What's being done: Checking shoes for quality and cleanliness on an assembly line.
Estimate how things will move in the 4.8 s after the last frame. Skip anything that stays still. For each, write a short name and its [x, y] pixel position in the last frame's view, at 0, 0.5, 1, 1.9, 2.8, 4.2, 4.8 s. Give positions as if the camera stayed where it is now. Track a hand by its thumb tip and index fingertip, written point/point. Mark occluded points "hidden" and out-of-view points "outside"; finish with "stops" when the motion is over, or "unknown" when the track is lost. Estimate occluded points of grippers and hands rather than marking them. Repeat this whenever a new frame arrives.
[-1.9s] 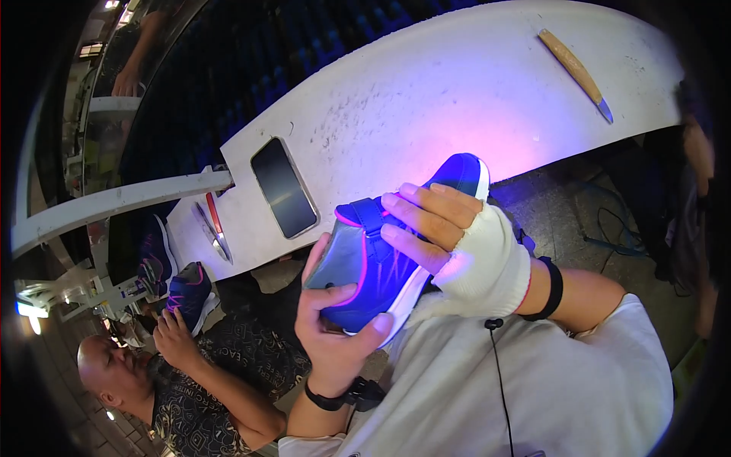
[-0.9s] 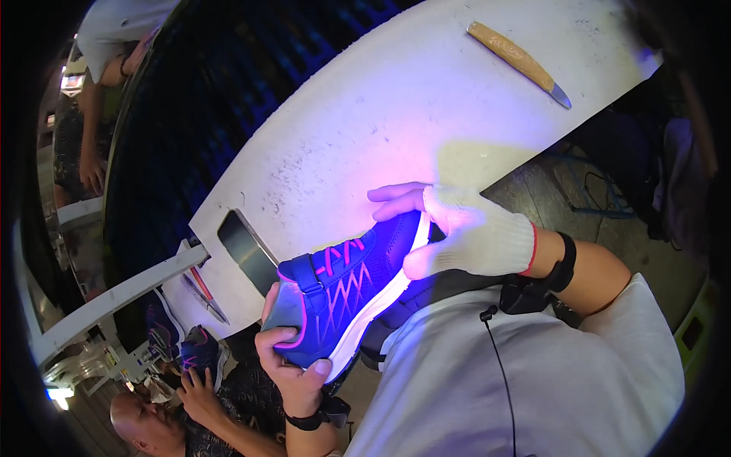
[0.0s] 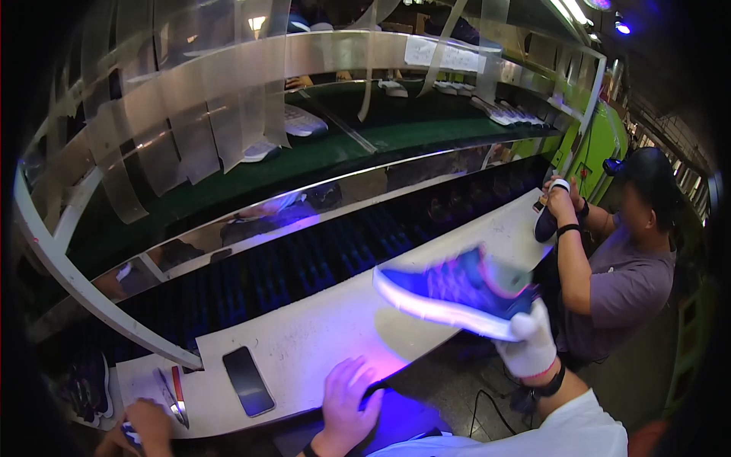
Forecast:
navy and pink shoe upper on a last: hidden hidden hidden [314, 363] [358, 362] [336, 403] [327, 411]
white and navy shoe sole: hidden hidden hidden [280, 137] [413, 393] [359, 433] [356, 442]
left hand: [379, 393]/[371, 370] [329, 419]/[302, 397] [312, 427]/[299, 415] [357, 396]/[339, 371] [367, 383]/[341, 384] [316, 434]/[319, 422] outside/[321, 438]
right hand: [520, 314]/[506, 274] [402, 64]/[402, 57] [415, 219]/[423, 201] [298, 153]/[302, 138] [426, 397]/[432, 370] [360, 421]/[359, 401] [361, 420]/[360, 409]

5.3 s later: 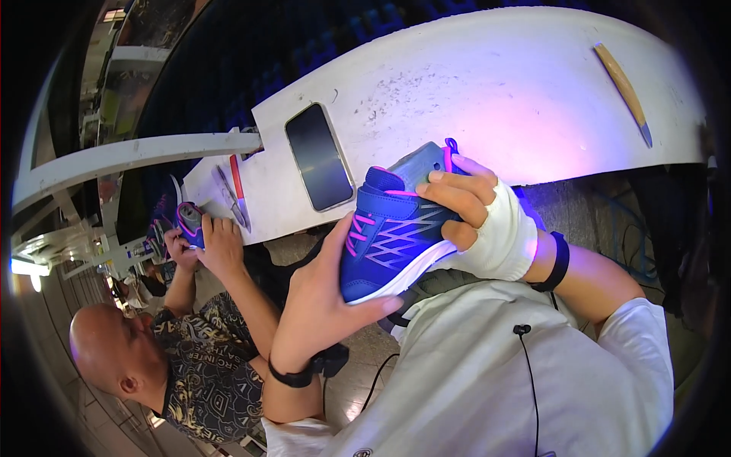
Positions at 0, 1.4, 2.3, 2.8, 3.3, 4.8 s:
navy and pink shoe upper on a last: [396, 228] [530, 204] [503, 154] [415, 103] [502, 88] [492, 236]
white and navy shoe sole: [416, 270] [544, 284] [506, 165] [520, 71] [553, 68] [515, 320]
left hand: [395, 302]/[351, 214] [559, 289]/[534, 263] [475, 215]/[447, 76] [460, 146]/[417, 80] [518, 127]/[449, 61] [483, 356]/[494, 256]
right hand: [448, 238]/[452, 229] [549, 338]/[594, 261] [608, 114]/[558, 120] outside outside [509, 318]/[527, 188]

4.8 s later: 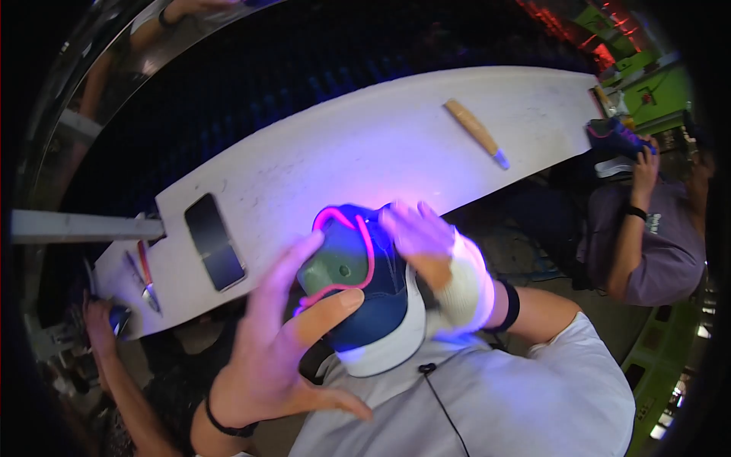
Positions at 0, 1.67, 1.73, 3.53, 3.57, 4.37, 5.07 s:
left hand: [386, 374]/[361, 292] [315, 212]/[273, 173] [317, 214]/[286, 180] [326, 226]/[316, 205] [327, 226]/[317, 205] [339, 224]/[327, 185] [346, 225]/[338, 190]

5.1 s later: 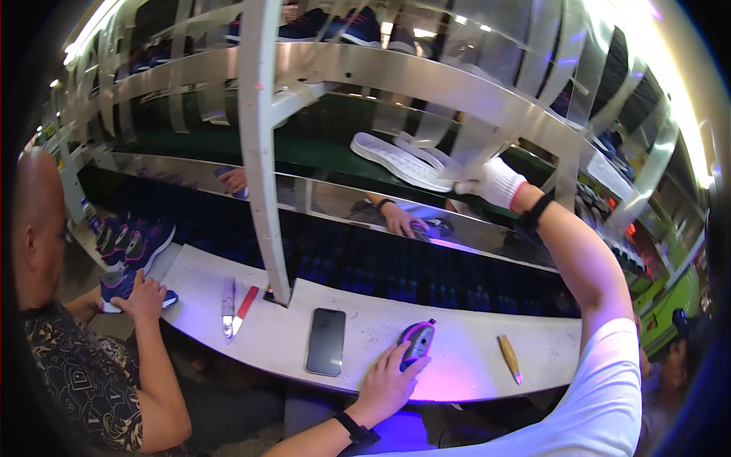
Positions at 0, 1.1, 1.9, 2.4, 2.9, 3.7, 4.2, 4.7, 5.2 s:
navy and pink shoe upper on a last: [413, 346] [408, 344] [435, 340] [450, 378] [439, 398] [420, 393] [387, 397] [368, 395] [415, 396]
white and navy shoe sole: [402, 163] [489, 183] [495, 373] [462, 408] [445, 436] [421, 426] [388, 431] [372, 421] [426, 429]
left hand: [416, 382]/[428, 359] [410, 380]/[421, 352] [429, 368]/[437, 337] [438, 406]/[435, 397] [442, 449]/[414, 438] [415, 411]/[408, 400] [397, 439]/[388, 410] [358, 433]/[343, 371] [398, 432]/[412, 383]
right hand: [460, 187]/[463, 184] [501, 218]/[507, 213] [530, 380]/[513, 372] [471, 413]/[479, 400] [442, 447]/[463, 427] [414, 417]/[425, 405] [399, 432]/[411, 414] [382, 409]/[384, 399] [415, 415]/[439, 397]

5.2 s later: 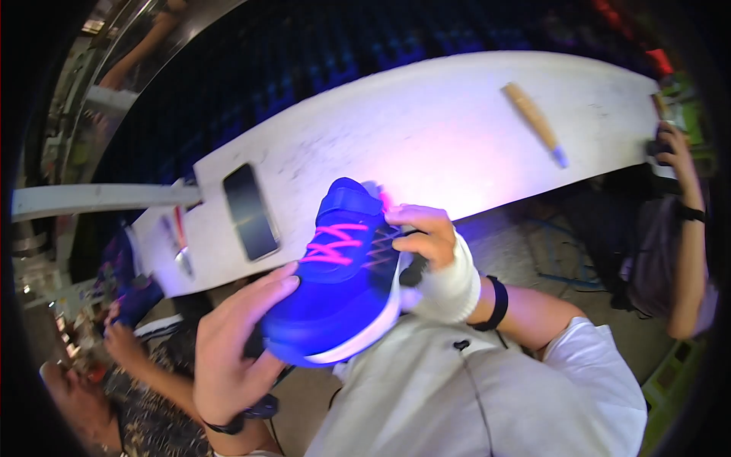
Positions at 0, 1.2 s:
navy and pink shoe upper on a last: [339, 268] [458, 194]
white and navy shoe sole: [377, 326] [475, 227]
left hand: [322, 349]/[301, 265] [440, 250]/[429, 219]
right hand: [374, 283]/[395, 249] [529, 227]/[516, 188]

